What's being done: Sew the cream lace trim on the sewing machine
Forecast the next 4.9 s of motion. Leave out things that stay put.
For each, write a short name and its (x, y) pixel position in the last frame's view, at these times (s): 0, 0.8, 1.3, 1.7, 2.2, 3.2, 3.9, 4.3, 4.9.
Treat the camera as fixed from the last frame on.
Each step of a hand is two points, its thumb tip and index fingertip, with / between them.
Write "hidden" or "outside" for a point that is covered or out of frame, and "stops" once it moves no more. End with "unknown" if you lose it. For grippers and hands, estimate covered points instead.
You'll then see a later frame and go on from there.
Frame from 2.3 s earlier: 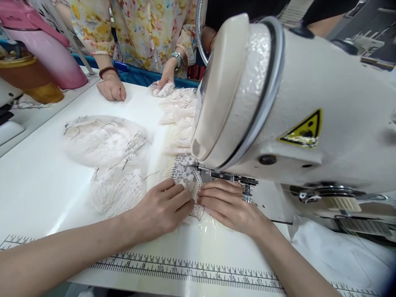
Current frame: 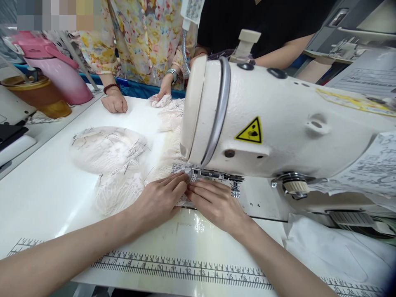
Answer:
cream lace piece: (178, 172) (179, 173) (180, 171) (180, 169) (176, 167) (176, 165) stops
left hand: (176, 193)/(187, 188) (183, 196)/(195, 184) (186, 197)/(196, 182) (187, 194)/(196, 183) (178, 184)/(186, 185) (175, 189)/(190, 181) (183, 194)/(191, 180) (185, 194)/(193, 181) (189, 194)/(198, 180)
right hand: (198, 194)/(189, 196) (202, 190)/(193, 189) (205, 188)/(196, 185) (207, 184)/(198, 181) (200, 190)/(190, 188) (195, 191)/(187, 194) (202, 191)/(192, 191) (202, 189)/(195, 188) (210, 184)/(203, 185)

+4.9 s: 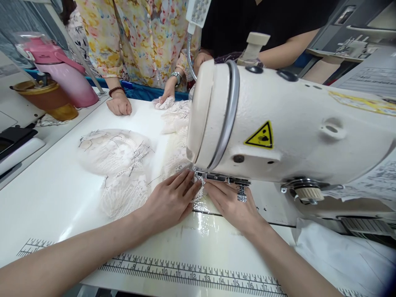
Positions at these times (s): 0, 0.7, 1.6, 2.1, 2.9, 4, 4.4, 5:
left hand: (193, 198)/(202, 182) (185, 194)/(197, 185) (188, 195)/(198, 184) (192, 196)/(197, 182) stops
right hand: (215, 187)/(207, 188) (214, 190)/(200, 190) (195, 202)/(194, 197) (198, 199)/(196, 193) (204, 193)/(204, 190) (201, 195)/(201, 184) (200, 195)/(200, 183) (203, 192)/(202, 180)

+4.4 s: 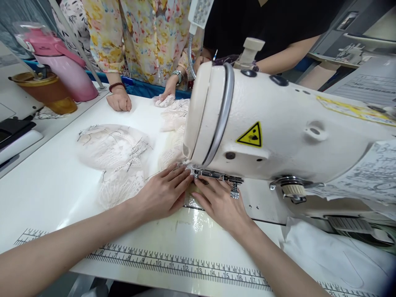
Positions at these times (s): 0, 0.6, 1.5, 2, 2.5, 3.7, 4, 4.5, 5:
cream lace piece: (121, 187) (121, 187) (121, 187) (121, 187) (154, 214) (180, 202) (180, 201) (180, 201) (182, 189)
left hand: (188, 192)/(193, 178) (188, 191)/(194, 179) (187, 192)/(193, 177) (188, 192)/(194, 175) (140, 236)/(146, 234) (189, 190)/(197, 178) (188, 189)/(196, 179) (187, 189)/(195, 179) (178, 244)/(185, 208)
right hand: (196, 192)/(196, 180) (198, 189)/(198, 178) (198, 190)/(197, 180) (200, 190)/(199, 181) (199, 191)/(199, 185) (212, 191)/(198, 181) stops

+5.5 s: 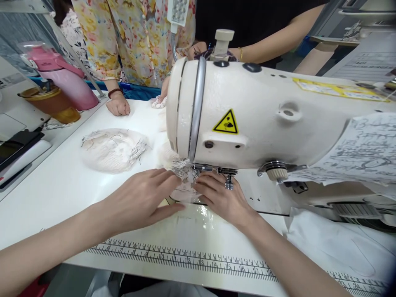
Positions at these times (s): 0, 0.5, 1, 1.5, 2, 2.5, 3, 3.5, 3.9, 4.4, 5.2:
cream lace piece: (183, 183) (185, 176) (184, 178) (185, 177) (185, 175) (182, 173) (179, 171) (180, 169) stops
left hand: (181, 197)/(180, 187) (184, 182)/(185, 188) (183, 186)/(196, 177) (183, 187)/(197, 177) (184, 185)/(197, 176) (176, 184)/(193, 179) (177, 184)/(189, 175) (181, 191)/(189, 176) (185, 195)/(190, 176) (185, 196)/(191, 176) (182, 187)/(194, 178)

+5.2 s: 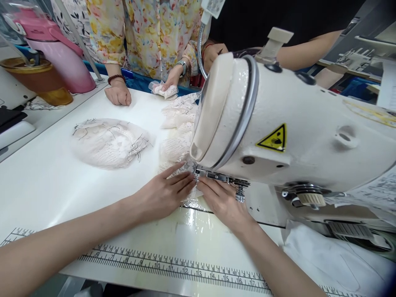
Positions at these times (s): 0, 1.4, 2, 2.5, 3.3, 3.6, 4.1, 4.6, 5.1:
cream lace piece: (185, 170) (183, 177) (182, 172) (182, 172) (182, 171) (183, 170) (185, 166) (181, 167) (180, 163)
left hand: (185, 192)/(197, 183) (184, 197)/(181, 201) (181, 199)/(195, 182) (183, 197)/(194, 180) (188, 197)/(194, 178) (186, 197)/(194, 179) (187, 198)/(198, 182) (187, 192)/(191, 188) (186, 186)/(190, 184)
right hand: (209, 188)/(198, 184) (194, 207)/(189, 210) (194, 203)/(186, 206) (195, 202)/(187, 206) (207, 196)/(194, 200) (209, 194)/(199, 197) (209, 191)/(202, 191) (202, 193)/(194, 195) (203, 189)/(192, 190)

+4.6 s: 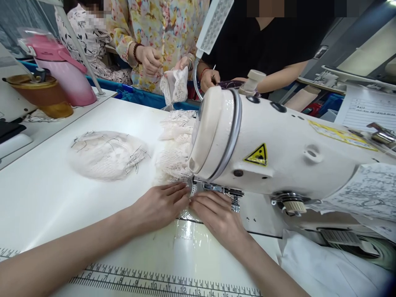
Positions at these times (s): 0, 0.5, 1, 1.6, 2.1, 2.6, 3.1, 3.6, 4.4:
cream lace piece: (179, 178) (178, 174) (176, 172) (176, 169) (174, 167) stops
left hand: (185, 203)/(189, 200) (184, 197)/(187, 195) (182, 196)/(191, 190) stops
right hand: (200, 204)/(191, 206) (200, 201)/(189, 201) (198, 199)/(189, 195) (200, 201)/(194, 192) stops

